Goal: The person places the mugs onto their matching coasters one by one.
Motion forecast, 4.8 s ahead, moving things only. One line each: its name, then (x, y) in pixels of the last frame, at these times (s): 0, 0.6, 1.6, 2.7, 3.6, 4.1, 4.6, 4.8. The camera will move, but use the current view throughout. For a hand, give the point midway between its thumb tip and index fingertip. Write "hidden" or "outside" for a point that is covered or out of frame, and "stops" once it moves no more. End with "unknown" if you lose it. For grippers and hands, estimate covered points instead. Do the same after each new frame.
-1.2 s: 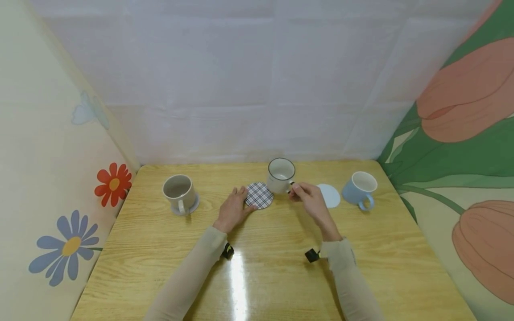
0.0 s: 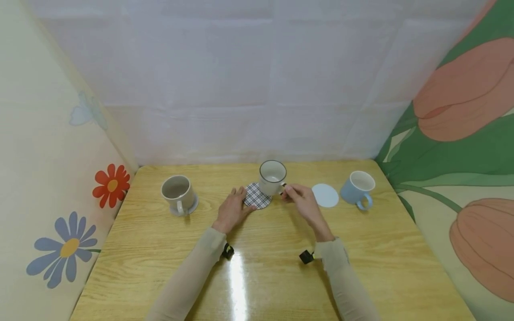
white mug with black rim and handle: (272, 178) (269, 179) (265, 180) (261, 183) stops
right hand: (288, 191) (286, 192) (281, 192) (277, 195) stops

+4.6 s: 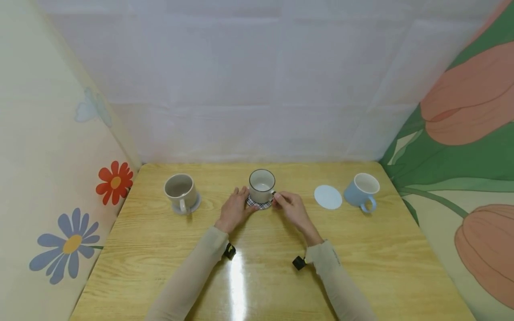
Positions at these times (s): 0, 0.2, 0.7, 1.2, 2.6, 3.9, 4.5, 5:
right hand: (278, 199) (278, 199) (279, 200) (279, 200) (275, 203) (282, 200) (290, 197) (301, 194)

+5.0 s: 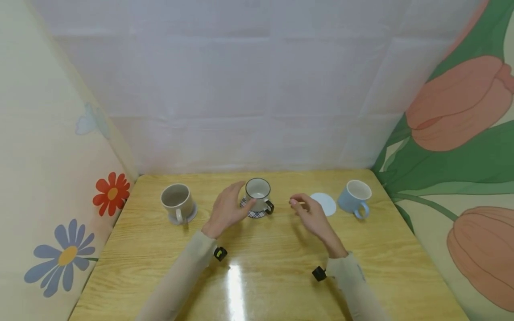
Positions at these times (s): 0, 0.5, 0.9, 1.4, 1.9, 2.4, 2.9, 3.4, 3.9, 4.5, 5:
left hand: (254, 192) (261, 190) (267, 190) (274, 190) (281, 190) (291, 192) (298, 193) (308, 193) (314, 196) (318, 196) (321, 198)
right hand: (295, 200) (303, 200) (310, 198) (321, 198) (330, 198) (343, 198) (352, 197) (358, 195) (368, 197) (377, 198) (377, 204)

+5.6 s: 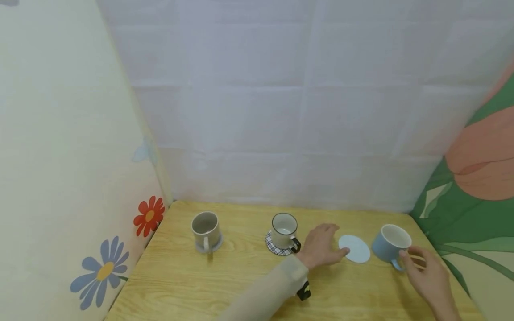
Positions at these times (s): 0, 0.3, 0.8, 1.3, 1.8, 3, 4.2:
right hand: (413, 251) (413, 252) (414, 253) (414, 254) (414, 253) (410, 258) (407, 260)

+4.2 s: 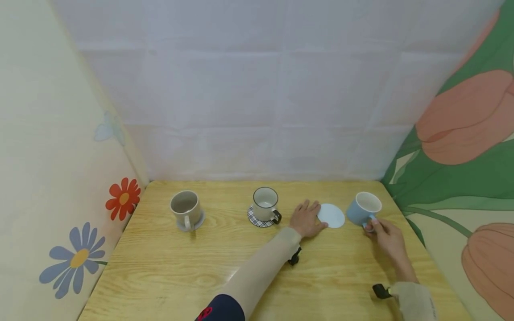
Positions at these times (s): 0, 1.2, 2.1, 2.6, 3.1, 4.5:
light blue mug: (364, 210) (364, 208) (360, 205) (356, 204) (354, 203) (345, 203)
right hand: (378, 225) (378, 224) (374, 223) (371, 221) (369, 219) (360, 219)

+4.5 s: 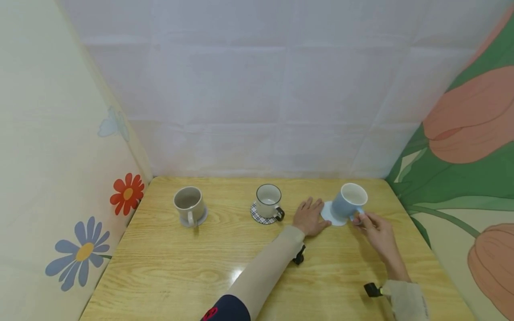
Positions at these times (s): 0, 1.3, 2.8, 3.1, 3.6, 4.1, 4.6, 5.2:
light blue mug: (349, 202) (343, 203) stops

